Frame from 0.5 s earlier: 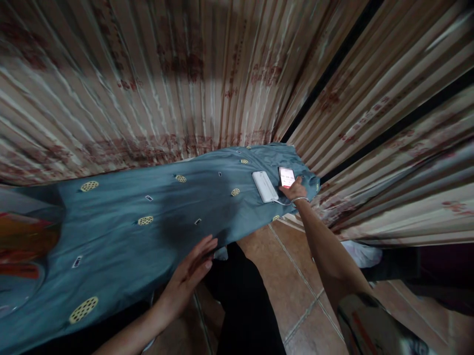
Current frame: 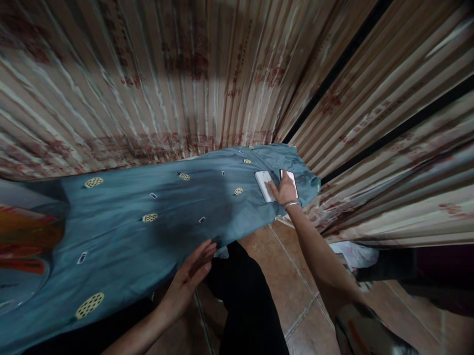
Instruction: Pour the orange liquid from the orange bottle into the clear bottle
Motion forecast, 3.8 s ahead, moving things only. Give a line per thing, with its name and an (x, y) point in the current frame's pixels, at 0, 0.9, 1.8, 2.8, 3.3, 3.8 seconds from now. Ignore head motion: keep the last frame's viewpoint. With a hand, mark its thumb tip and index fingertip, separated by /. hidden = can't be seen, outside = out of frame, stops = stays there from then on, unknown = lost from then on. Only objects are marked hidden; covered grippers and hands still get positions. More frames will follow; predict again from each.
white power bank: (265, 185) (271, 179) (274, 178) (277, 182) stops
left hand: (209, 260)/(212, 240) (202, 260)/(206, 240) (197, 261)/(201, 241) (203, 256)/(205, 239) (203, 258)/(205, 239) (201, 262)/(204, 241)
right hand: (270, 183)/(284, 171) (266, 182)/(279, 172) (269, 182)/(283, 172) (291, 187)/(309, 183) (283, 196)/(297, 187) (252, 207)/(263, 192)

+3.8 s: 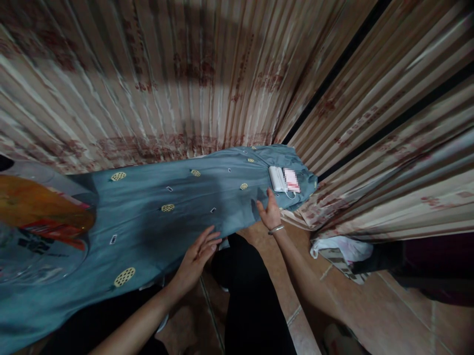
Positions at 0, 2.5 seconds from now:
left hand: (216, 243)/(215, 228) (179, 206)/(202, 206)
right hand: (256, 200)/(265, 187) (166, 221)/(170, 200)

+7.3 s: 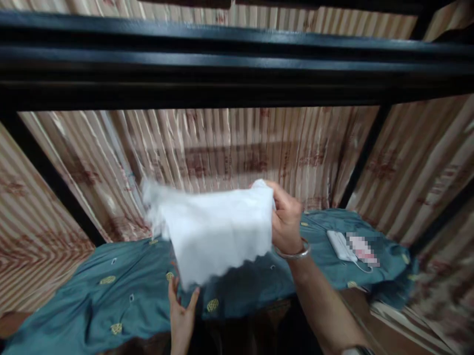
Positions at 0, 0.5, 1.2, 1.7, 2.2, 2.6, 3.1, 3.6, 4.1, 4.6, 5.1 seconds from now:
white paper towel: (215, 229) (260, 263) (257, 257) (256, 256) (253, 258) (242, 256) (242, 253) (241, 262) stops
orange bottle: hidden (210, 243) (210, 243) (210, 243) (210, 243) (210, 243) (210, 243) (210, 243) (218, 243) (230, 257) (232, 258)
orange pump dispenser top: hidden (207, 221) (207, 221) (207, 221) (207, 221) (207, 221) (207, 221) (207, 221) (222, 220) (228, 232) (230, 234)
right hand: (256, 190)/(246, 194) (264, 234)/(264, 247) (276, 253)/(270, 251) (274, 253)/(273, 248) (269, 257)/(272, 255) (247, 244)/(252, 239) (246, 273)/(237, 265) (233, 248)/(229, 232) (215, 229)/(219, 226) (224, 241)/(227, 242) (225, 247)/(224, 237)

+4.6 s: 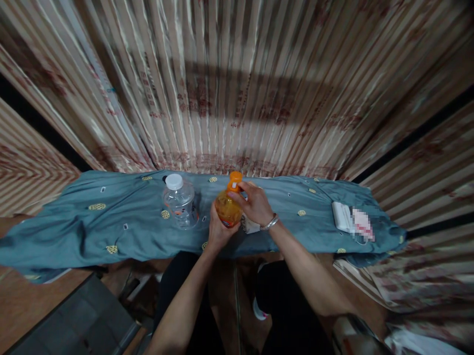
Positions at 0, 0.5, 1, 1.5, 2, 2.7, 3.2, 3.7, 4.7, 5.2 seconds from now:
white paper towel: (251, 225) (251, 225) (252, 213) (254, 222) stops
orange bottle: (229, 207) (230, 209) (223, 206) (226, 206) (225, 208) (224, 208) (223, 211) (219, 216) (226, 209) (230, 208)
orange pump dispenser top: (235, 181) (238, 184) (226, 181) (232, 181) (234, 181) (232, 178) (229, 183) (222, 187) (233, 181) (234, 174)
right hand: (228, 192)/(231, 192) (229, 197)/(228, 187) (258, 211)/(261, 199) (249, 207)/(253, 196) (221, 194)/(225, 183) (223, 194)/(224, 187) (262, 173)/(262, 171) (269, 173)/(269, 171) (238, 198)/(237, 182) (232, 187)/(229, 182)

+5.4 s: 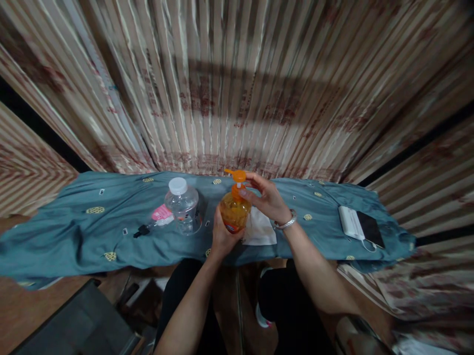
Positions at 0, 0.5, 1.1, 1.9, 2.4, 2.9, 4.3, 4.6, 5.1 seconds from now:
orange bottle: (235, 211) (236, 210) (234, 210) (234, 210) (234, 210) (239, 210) hidden (269, 206) (269, 208)
orange pump dispenser top: (238, 182) (276, 150) (367, 173) (286, 204) (291, 210) stops
clear plastic bottle: (184, 206) (184, 206) (184, 206) (184, 206) (184, 206) (184, 206) (196, 206) (205, 205) (202, 203)
white bottle cap: (178, 185) (178, 185) (178, 185) (178, 185) (178, 185) (178, 185) (192, 188) (206, 188) (201, 187)
right hand: (235, 193)/(234, 182) (258, 167)/(262, 162) (338, 173)/(344, 163) (286, 206)/(281, 193) (226, 224)/(237, 200) (233, 219)/(242, 204) unknown

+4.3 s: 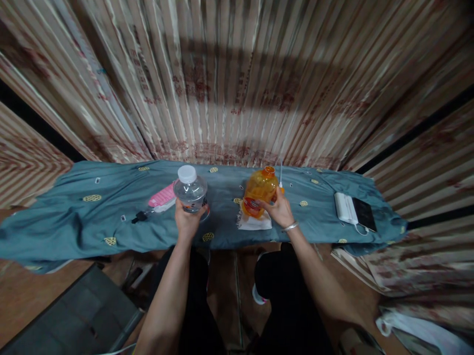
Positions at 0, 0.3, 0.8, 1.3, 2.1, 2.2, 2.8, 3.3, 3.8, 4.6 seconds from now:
white bottle cap: (187, 175) (201, 175) (196, 174) (198, 174) (196, 174) (196, 174) (191, 172) (193, 172) (198, 158) (292, 216)
left hand: (194, 198)/(188, 194) (202, 199)/(195, 193) (203, 199)/(194, 195) (203, 199)/(196, 194) (213, 208)/(189, 189) (210, 204)/(191, 190) (204, 199)/(197, 192) (203, 198)/(198, 192) (203, 199)/(197, 193) (200, 199)/(194, 195)

